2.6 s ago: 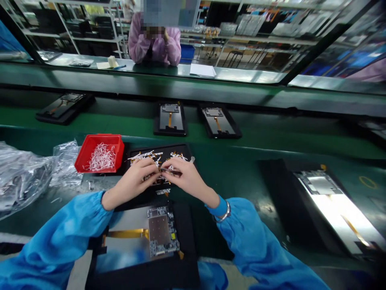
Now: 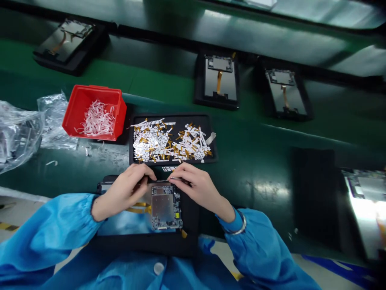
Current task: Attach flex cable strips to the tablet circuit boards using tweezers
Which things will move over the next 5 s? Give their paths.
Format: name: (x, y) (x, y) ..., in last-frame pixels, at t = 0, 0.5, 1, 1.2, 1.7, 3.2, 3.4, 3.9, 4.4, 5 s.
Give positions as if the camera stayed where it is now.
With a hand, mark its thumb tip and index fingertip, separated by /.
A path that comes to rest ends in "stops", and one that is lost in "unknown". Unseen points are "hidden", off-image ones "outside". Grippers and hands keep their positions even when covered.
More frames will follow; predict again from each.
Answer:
metal tweezers: (183, 181) (184, 180) (185, 173) (185, 172) (202, 161) (193, 167) (195, 167) (216, 180) (199, 246) (193, 252)
white flex cable strip with amber tab: (162, 180) (162, 180) (167, 179) (167, 179) (172, 182) (170, 181) (171, 182) stops
left hand: (147, 177)/(155, 180) (150, 181)/(162, 179) (157, 190)/(169, 185) (155, 187)/(166, 181) (162, 185)/(171, 179) (160, 199)/(170, 190) (160, 198)/(170, 189) (160, 198)/(171, 192) (176, 218)/(173, 208) (175, 215)/(171, 215)
right hand: (171, 180)/(168, 180) (171, 179)/(168, 181) (172, 177)/(171, 177) (172, 177)/(171, 177) (197, 163)/(190, 175) (182, 171)/(191, 166) (181, 172)/(192, 169) (208, 178)/(207, 184) (184, 237)/(187, 233) (184, 237)/(177, 237)

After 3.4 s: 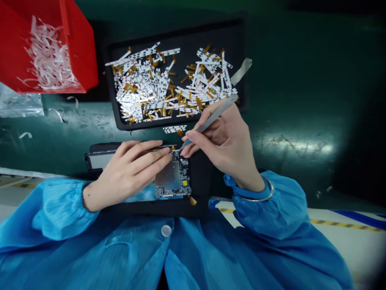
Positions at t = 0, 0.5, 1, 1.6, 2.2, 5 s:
metal tweezers: (208, 122) (248, 139) (208, 213) (201, 218) (194, 222) hidden
left hand: (159, 168)/(172, 156) (159, 169)/(173, 160) (180, 189)/(177, 178) (180, 185)/(174, 185) (180, 183)/(174, 180) unknown
right hand: (185, 133)/(203, 125) (232, 137)/(229, 147) (191, 203)/(194, 201) (191, 203)/(183, 206) (187, 211)/(181, 206) unknown

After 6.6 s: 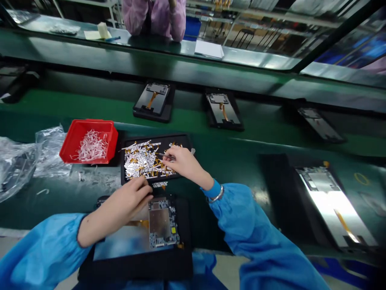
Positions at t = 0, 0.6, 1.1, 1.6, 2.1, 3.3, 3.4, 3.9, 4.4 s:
metal tweezers: hidden (177, 164) hidden hidden hidden (185, 179) stops
white flex cable strip with amber tab: (163, 160) (162, 168) (158, 182) (162, 195) (158, 196) (167, 196) stops
left hand: (151, 193)/(151, 195) (161, 170)/(160, 176) (156, 180)/(151, 192) (94, 140)/(80, 155) (149, 192)/(155, 191) (158, 203)/(168, 198) (158, 203)/(169, 197) (160, 212)/(168, 203) (157, 214)/(166, 204)
right hand: (164, 161)/(165, 164) (164, 169)/(166, 168) (162, 178)/(157, 181) (171, 195)/(162, 196) (170, 195)/(161, 197) (173, 186)/(181, 182) stops

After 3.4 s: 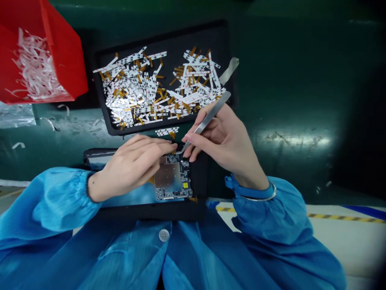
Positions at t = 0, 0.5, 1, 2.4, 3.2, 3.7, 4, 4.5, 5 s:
metal tweezers: (206, 122) (208, 122) (208, 121) (217, 121) (210, 215) (195, 219) (196, 216) (193, 216) (191, 215)
left hand: (160, 158)/(176, 151) (164, 170)/(175, 159) (159, 172)/(172, 159) (161, 168)/(175, 162) (189, 192)/(181, 187) (169, 176)/(163, 176) stops
right hand: (183, 136)/(198, 125) (185, 134)/(202, 124) (185, 136)/(201, 125) (190, 136)/(205, 130) (198, 202)/(195, 203) (188, 209)/(182, 207) (191, 205)/(185, 204) (191, 211)/(183, 205) (188, 208)/(184, 206)

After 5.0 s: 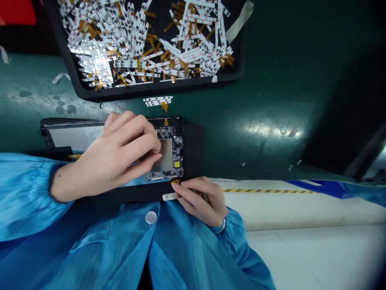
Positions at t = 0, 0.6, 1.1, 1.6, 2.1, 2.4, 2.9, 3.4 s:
metal tweezers: (180, 195) (180, 188) (186, 184) (194, 181) (197, 178) (194, 179) (197, 191) (201, 193)
left hand: (159, 156)/(153, 153) (160, 156)/(156, 155) (159, 181)/(170, 179) (159, 186)/(174, 185) (160, 175)/(174, 172) (161, 174)/(173, 170) (164, 169)/(171, 170) (165, 180)/(171, 179)
right hand: (177, 189)/(173, 186) (177, 183)/(172, 181) (179, 175)/(186, 180) (173, 181)/(192, 178) (174, 180)/(189, 178) (171, 176)/(191, 183) (175, 173)/(193, 195) (174, 174)/(187, 193)

